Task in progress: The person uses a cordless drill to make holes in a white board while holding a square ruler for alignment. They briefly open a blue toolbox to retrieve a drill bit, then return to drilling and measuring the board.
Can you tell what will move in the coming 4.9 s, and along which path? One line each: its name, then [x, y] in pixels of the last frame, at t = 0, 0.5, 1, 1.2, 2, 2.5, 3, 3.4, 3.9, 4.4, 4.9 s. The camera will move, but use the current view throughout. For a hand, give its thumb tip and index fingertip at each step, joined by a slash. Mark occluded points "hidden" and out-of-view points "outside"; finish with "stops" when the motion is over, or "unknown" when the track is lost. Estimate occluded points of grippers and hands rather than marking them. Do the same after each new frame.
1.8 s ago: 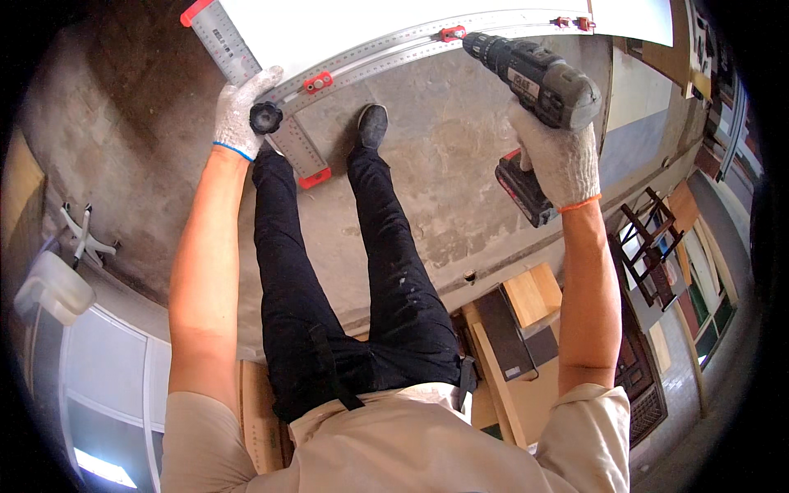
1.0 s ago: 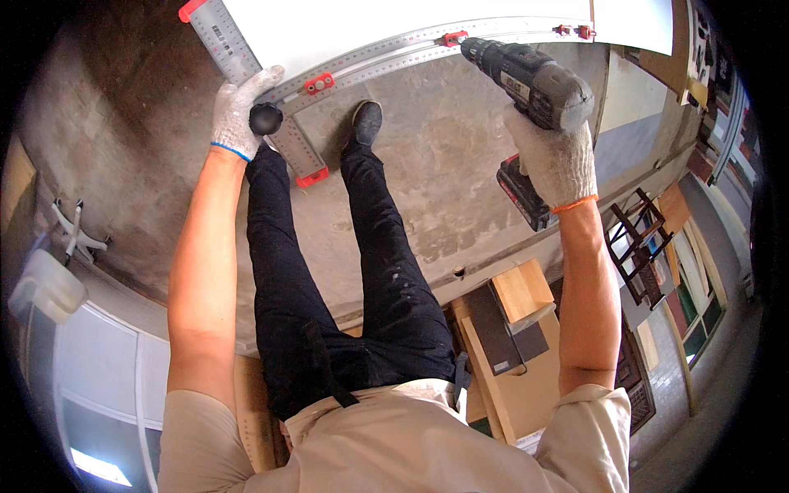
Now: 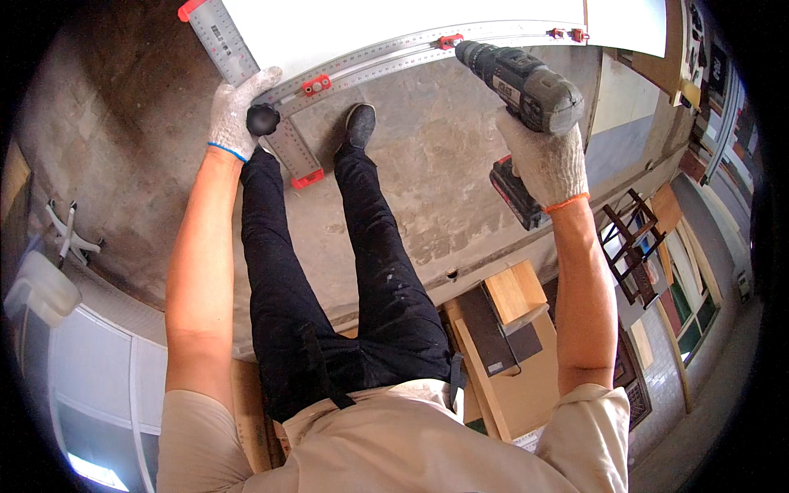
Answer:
black cordless drill: [533, 92] [531, 91] [528, 90] [531, 86] [529, 85] [527, 86] [576, 117] [638, 93] [639, 92] [636, 88] [630, 81]
left hand: [270, 73]/[275, 67] [269, 72]/[274, 66] [271, 71]/[274, 64] [272, 71]/[274, 65] [274, 71]/[277, 63] [273, 69]/[275, 63] [272, 76]/[273, 68] [260, 76]/[264, 68] [255, 78]/[258, 68] [251, 79]/[260, 74] [253, 78]/[255, 69]
right hand: [508, 113]/[508, 87] [511, 112]/[509, 85] [506, 110]/[510, 89] [508, 110]/[510, 96] [508, 102]/[513, 80] [508, 107]/[512, 85] [550, 137]/[550, 129] [619, 98]/[619, 110] [619, 97]/[620, 108] [616, 92]/[618, 107] [610, 88]/[606, 101]

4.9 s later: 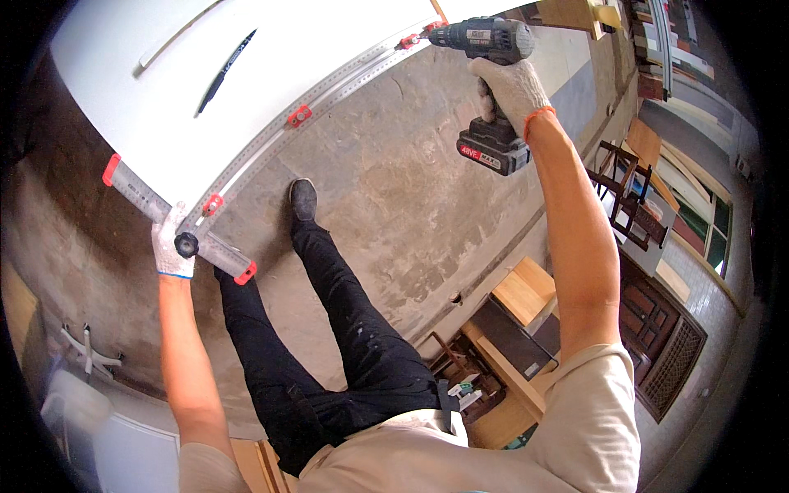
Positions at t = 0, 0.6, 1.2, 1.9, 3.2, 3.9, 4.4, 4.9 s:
black cordless drill: [492, 47] [488, 45] [484, 45] [537, 94] [331, 242] [418, 229] [407, 243] [408, 250]
metal T-square ruler with red sliders: [256, 154] [256, 156] [257, 157] [258, 155] [199, 103] stops
left hand: [178, 207]/[178, 197] [178, 208]/[179, 199] [180, 209]/[177, 199] [163, 204]/[171, 199] [221, 248]/[230, 246] [289, 220]/[284, 210] [221, 121]/[217, 102] [337, 228]/[339, 205]
right hand: [473, 67]/[478, 82] [469, 65]/[479, 80] [466, 66]/[473, 83] [518, 112]/[522, 116] [327, 274]/[328, 253] [400, 254]/[399, 250] [395, 269]/[394, 254] [395, 271]/[397, 257]

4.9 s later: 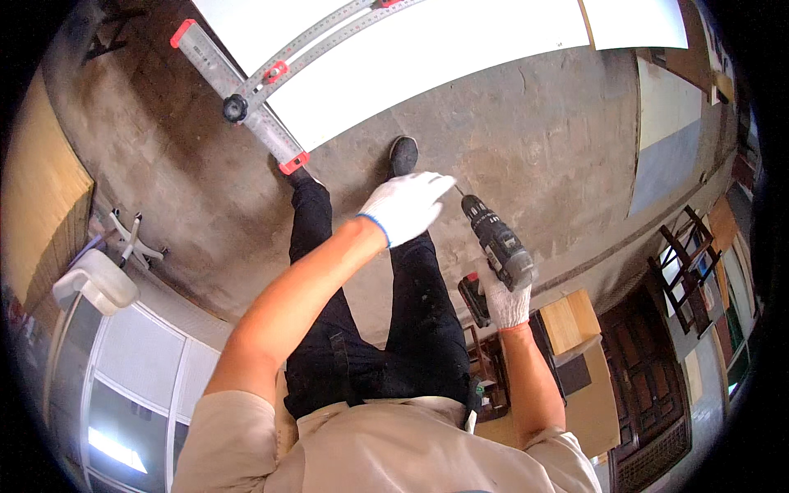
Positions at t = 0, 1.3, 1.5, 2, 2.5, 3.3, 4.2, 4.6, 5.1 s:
black cordless drill: [498, 246] [498, 239] [503, 235] [560, 201] [657, 51] outside outside stops
metal T-square ruler with red sliders: [320, 38] [336, 52] [329, 59] [323, 67] [331, 68] [324, 81] [375, 63] [384, 70] [394, 85]
left hand: [440, 203]/[448, 180] [197, 99]/[207, 91] [192, 106]/[201, 98] [210, 106]/[222, 104] [213, 117]/[218, 111] [215, 125]/[216, 120] [261, 118]/[256, 91] [269, 122]/[262, 97] [273, 129]/[273, 108]
right hand: [479, 263]/[485, 250] [478, 260]/[485, 245] [482, 260]/[489, 241] [530, 224]/[538, 204] [642, 76]/[644, 51] outside [396, 157]/[395, 146] [386, 143]/[387, 138] [393, 155]/[392, 152]

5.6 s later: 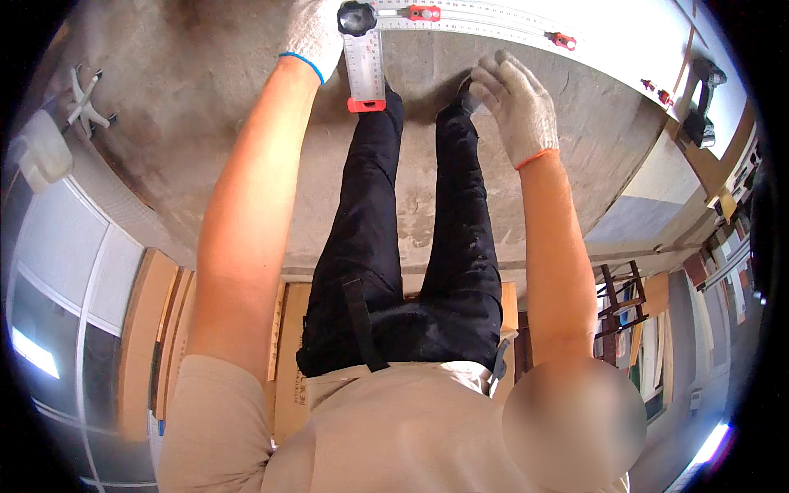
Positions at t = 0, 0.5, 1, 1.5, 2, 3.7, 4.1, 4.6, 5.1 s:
right hand: [510, 67]/[496, 55] [552, 63]/[544, 62] [560, 38]/[569, 65] [544, 32]/[562, 49] [557, 53]/[568, 62] [575, 51]/[581, 52] [571, 52]/[577, 49] [569, 51]/[577, 50] [567, 46]/[577, 49]

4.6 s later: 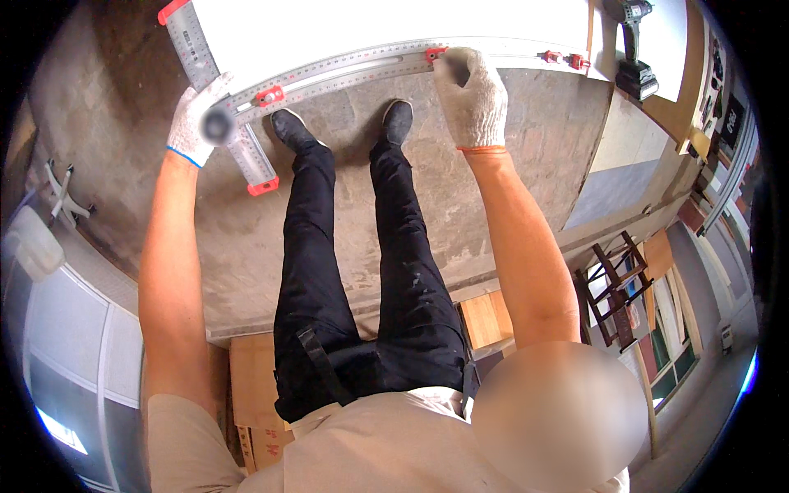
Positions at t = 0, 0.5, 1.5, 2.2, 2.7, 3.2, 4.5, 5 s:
metal T-square ruler with red sliders: [337, 73] [340, 72] [339, 72] [351, 69] [357, 66] [349, 68] [303, 81] [359, 65]
left hand: [225, 89]/[234, 71] [219, 83]/[231, 72] [226, 78]/[234, 72] [243, 82]/[249, 67] [240, 70]/[252, 58] [230, 77]/[244, 69] [186, 95]/[187, 89] [178, 97]/[180, 94]
right hand: [440, 63]/[450, 57] [435, 59]/[449, 57] [446, 61]/[461, 61] [491, 57]/[484, 61] [498, 57]/[492, 58] [524, 79]/[520, 75] [548, 147]/[547, 137] [536, 62]/[523, 68]

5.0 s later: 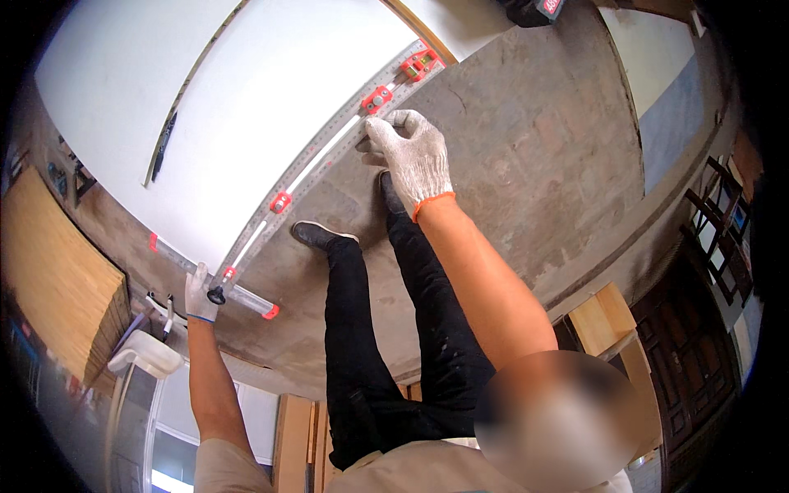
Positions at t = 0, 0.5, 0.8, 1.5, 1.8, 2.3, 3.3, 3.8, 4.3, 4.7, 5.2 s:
metal T-square ruler with red sliders: [270, 216] [268, 216] [268, 217] [270, 216] [270, 217] [270, 217] [271, 216] [283, 217] [259, 236] [255, 238] [261, 232]
left hand: [201, 266]/[204, 259] [202, 265]/[203, 256] [201, 264]/[204, 254] [201, 264]/[203, 259] [203, 265]/[206, 257] [201, 265]/[203, 264] [203, 265]/[204, 259] [208, 260]/[206, 248] [212, 255]/[211, 242] [210, 255]/[212, 239] [213, 250]/[221, 238]
right hand: [373, 120]/[376, 130] [372, 119]/[375, 129] [371, 123]/[376, 132] [364, 126]/[368, 137] [364, 128]/[368, 141] [365, 124]/[366, 135] [368, 125]/[368, 130] [332, 191]/[345, 180] [257, 226]/[267, 216] [265, 216]/[269, 209] [261, 221]/[266, 214]

